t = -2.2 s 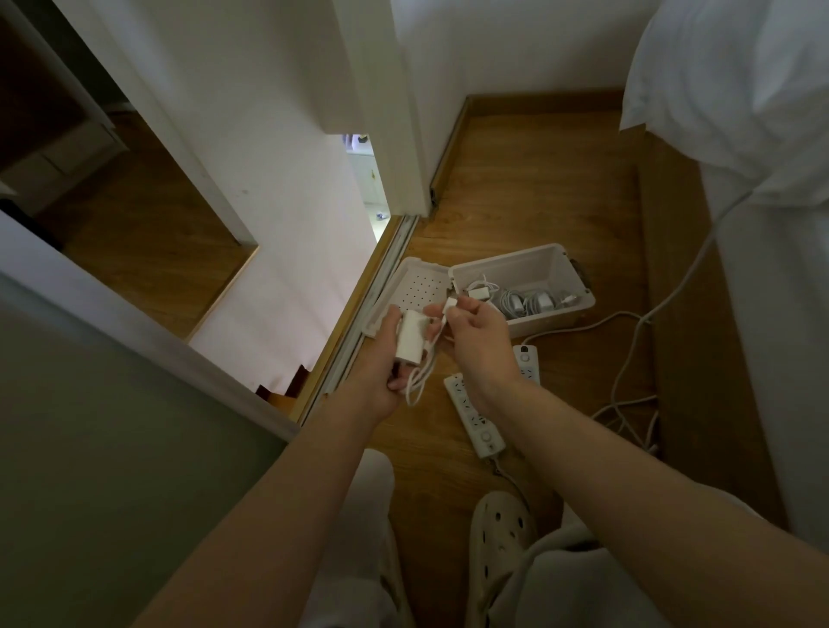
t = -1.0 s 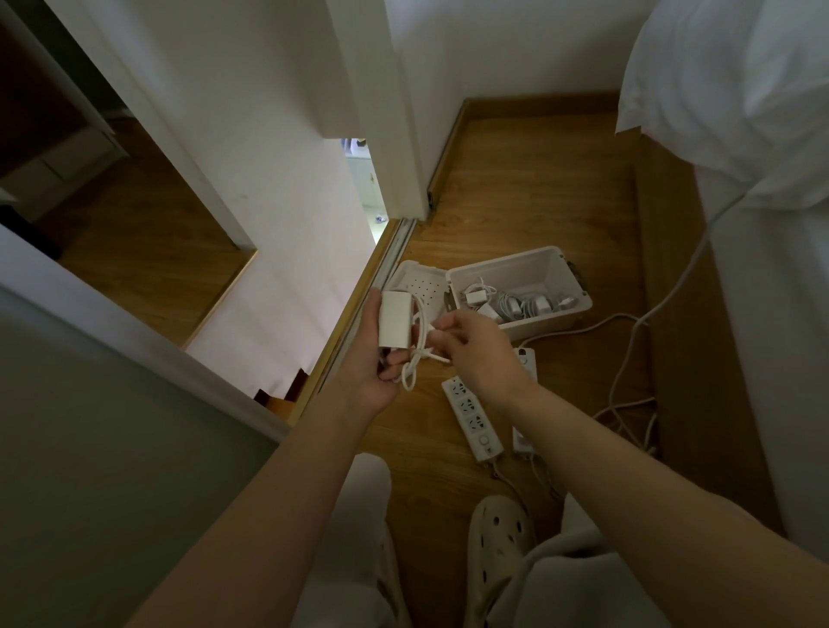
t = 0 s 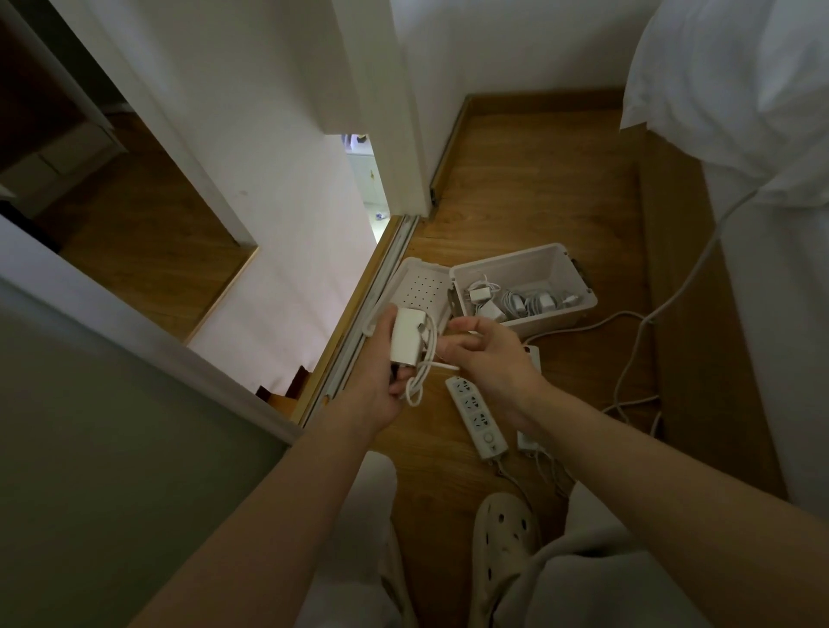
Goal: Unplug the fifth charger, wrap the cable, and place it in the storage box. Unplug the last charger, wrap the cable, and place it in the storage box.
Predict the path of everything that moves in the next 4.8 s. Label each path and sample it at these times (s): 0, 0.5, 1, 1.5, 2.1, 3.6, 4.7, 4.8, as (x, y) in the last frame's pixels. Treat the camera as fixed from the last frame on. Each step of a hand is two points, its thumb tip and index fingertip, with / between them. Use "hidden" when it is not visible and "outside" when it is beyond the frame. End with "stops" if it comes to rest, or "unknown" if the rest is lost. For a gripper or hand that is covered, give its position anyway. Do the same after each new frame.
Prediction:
cream-white charger with cable: (408, 337) (418, 345) (403, 352) (465, 296) (461, 296) (511, 298) stops
left hand: (398, 310)/(434, 338) (403, 317)/(432, 351) (394, 318)/(416, 353) (450, 285)/(464, 280) (447, 290)/(458, 291) (471, 348)/(477, 330) (533, 417)/(531, 377) (530, 418)/(530, 378)
right hand: (431, 344)/(438, 324) (422, 342)/(432, 332) (413, 335)/(407, 317) (520, 281)/(514, 283) (453, 297)/(453, 303) (519, 315)/(515, 304) (526, 398)/(528, 385) (526, 398)/(528, 385)

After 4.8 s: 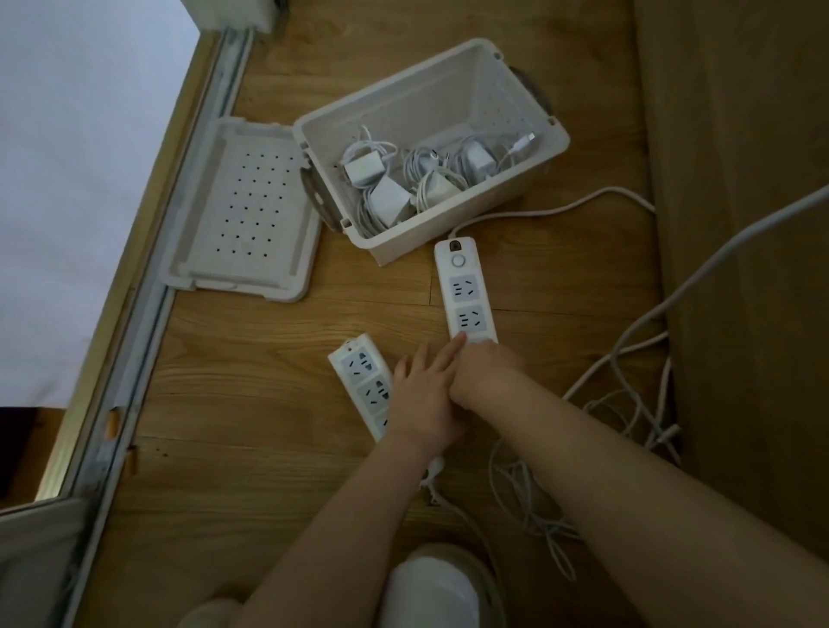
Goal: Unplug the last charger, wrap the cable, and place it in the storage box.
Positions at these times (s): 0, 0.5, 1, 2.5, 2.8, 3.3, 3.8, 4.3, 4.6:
white charger with long cable: hidden (489, 346) (492, 293) hidden hidden hidden hidden hidden hidden
left hand: (477, 403)/(473, 333) (480, 410)/(471, 334) (469, 307)/(485, 323) unknown
right hand: (468, 373)/(470, 342) (479, 345)/(498, 350) (471, 302)/(473, 319) unknown

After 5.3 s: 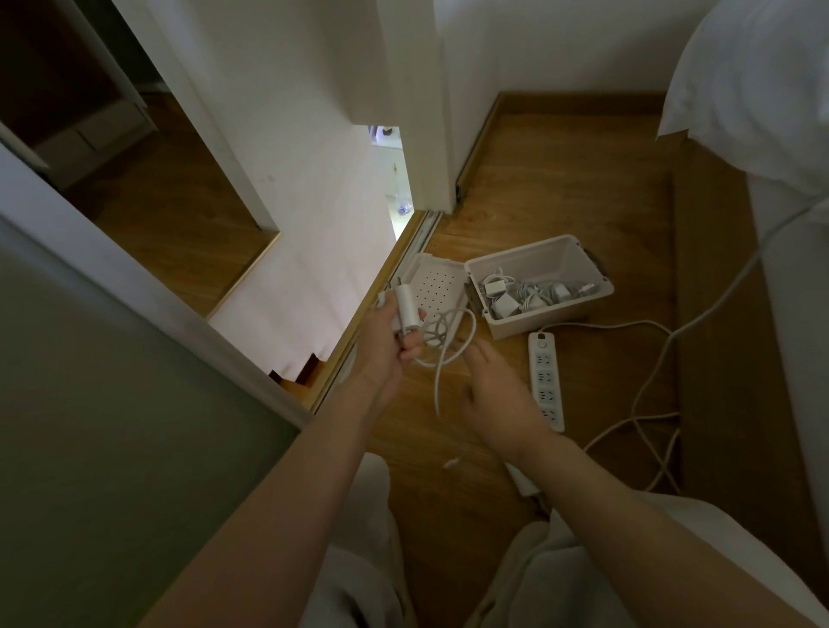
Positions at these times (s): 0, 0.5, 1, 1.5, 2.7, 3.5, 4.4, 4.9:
white charger with long cable: (405, 308) (427, 311) (404, 324) (427, 346) (420, 349) (447, 326) (428, 359) (443, 320)
left hand: (393, 292)/(413, 299) (420, 297)/(433, 302) (405, 307)/(404, 315) (434, 329)/(432, 334) (445, 340)/(436, 341) (452, 306)/(463, 314) (442, 374)/(429, 353) (450, 315)/(437, 311)
right hand: (468, 383)/(449, 334) (437, 395)/(437, 391) (527, 318)/(512, 317) (583, 338)/(576, 338) (541, 338)/(522, 336) (463, 401)/(467, 426) (478, 361)/(479, 374) (458, 364)/(445, 365)

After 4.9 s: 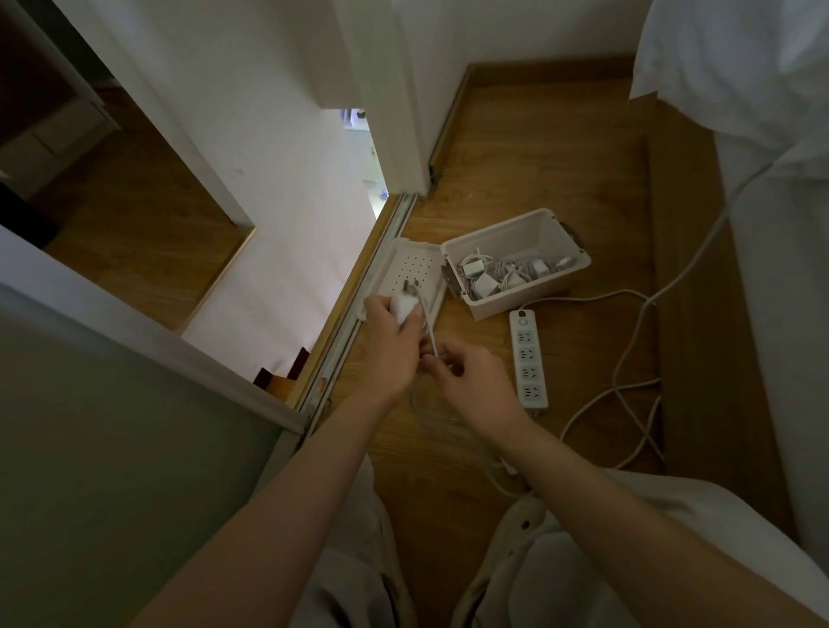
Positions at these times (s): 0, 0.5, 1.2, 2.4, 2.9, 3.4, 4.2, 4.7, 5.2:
white charger with long cable: (405, 308) (385, 313) (378, 309) (400, 308) (353, 301) (366, 306) (410, 288) (375, 245) (364, 141)
left hand: (414, 302)/(400, 298) (386, 296)/(394, 295) (373, 304)/(388, 305) (394, 296)/(413, 299) (348, 292)/(361, 289) (361, 291)/(376, 297) (401, 276)/(424, 279) (365, 235)/(382, 233) (348, 127)/(376, 136)
right hand: (423, 352)/(411, 354) (421, 353)/(417, 377) (453, 366)/(450, 348) (430, 343)/(453, 324) (502, 362)/(477, 343) (467, 389)/(459, 328) (417, 383)/(411, 376) (467, 345)/(459, 336) (377, 290)/(389, 250)

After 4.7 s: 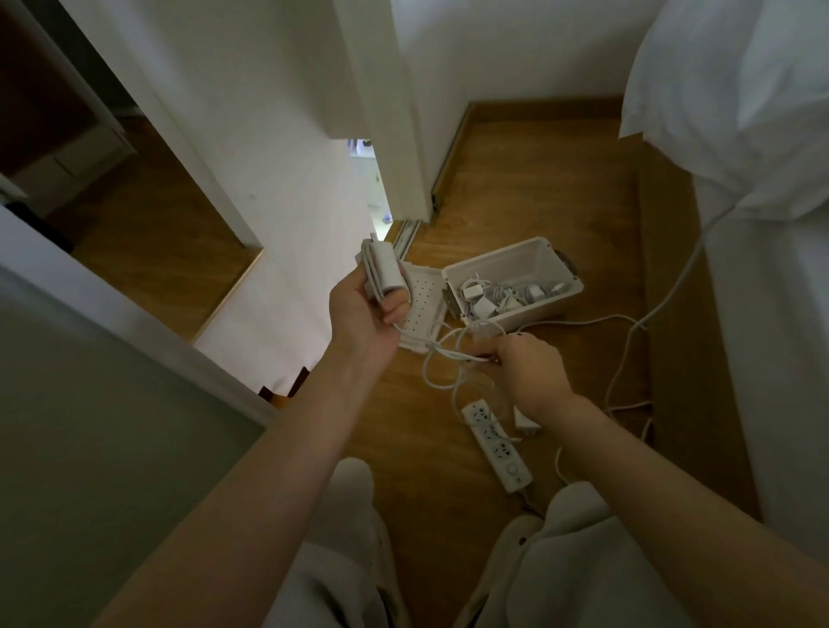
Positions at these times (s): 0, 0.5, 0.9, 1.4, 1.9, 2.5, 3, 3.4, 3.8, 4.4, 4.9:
white charger with long cable: (383, 268) (380, 184) (290, 126) (198, 127) (190, 205) (278, 357) (238, 343) (231, 298) (275, 320) (252, 344) (270, 313)
left hand: (375, 259)/(391, 257) (367, 173)/(390, 181) (275, 104)/(291, 95) (147, 109)/(156, 89) (179, 202)/(204, 212) (253, 347)/(302, 359) (259, 341)/(252, 320) (258, 279)/(230, 278) (287, 292)/(300, 309) (252, 309)/(270, 322) (248, 297)/(279, 307)
right hand: (466, 360)/(458, 352) (387, 307)/(398, 273) (380, 317)/(385, 319) (387, 324)/(367, 259) (188, 328)/(209, 314) (372, 349)/(386, 340) (341, 285)/(365, 305) (284, 365)/(303, 371) (294, 393)/(310, 376) (367, 382)/(339, 345) (454, 416)/(436, 382)

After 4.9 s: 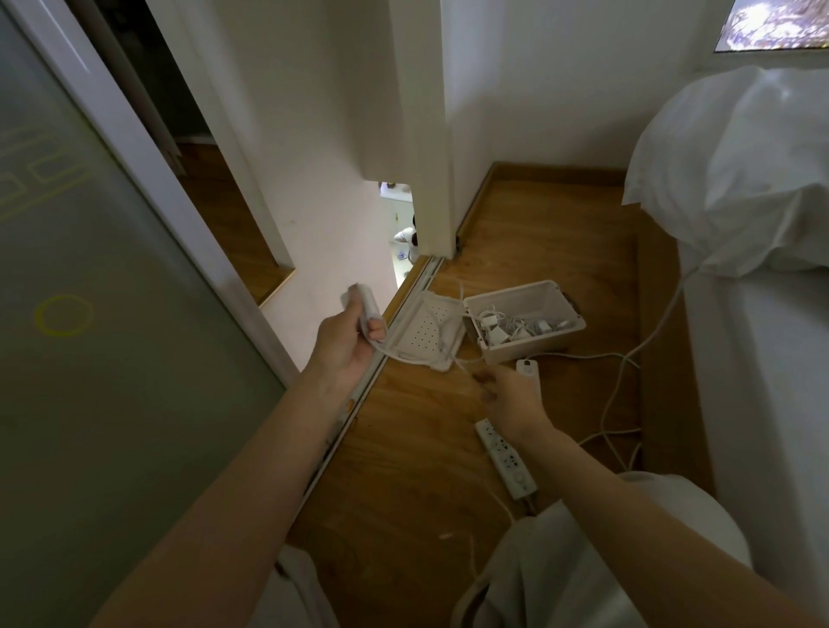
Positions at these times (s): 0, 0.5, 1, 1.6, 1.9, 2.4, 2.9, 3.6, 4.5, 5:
white charger with long cable: (365, 304) (389, 287) (407, 323) (370, 342) (367, 310) (384, 314) (353, 309) (350, 290) (414, 281) (385, 376)
left hand: (358, 290)/(374, 300) (388, 278)/(404, 284) (400, 296)/(433, 305) (384, 339)/(384, 328) (381, 312)/(364, 287) (396, 300)/(388, 306) (371, 299)/(358, 305) (365, 277)/(368, 285) (422, 276)/(431, 273) (400, 387)/(408, 383)
right hand: (486, 394)/(472, 371) (396, 338)/(414, 304) (426, 368)/(434, 376) (437, 311)/(452, 317) (402, 323)/(414, 340) (403, 346)/(397, 373) (419, 364)/(413, 329) (451, 422)/(421, 388) (434, 364)/(427, 381) (454, 352)/(450, 358)

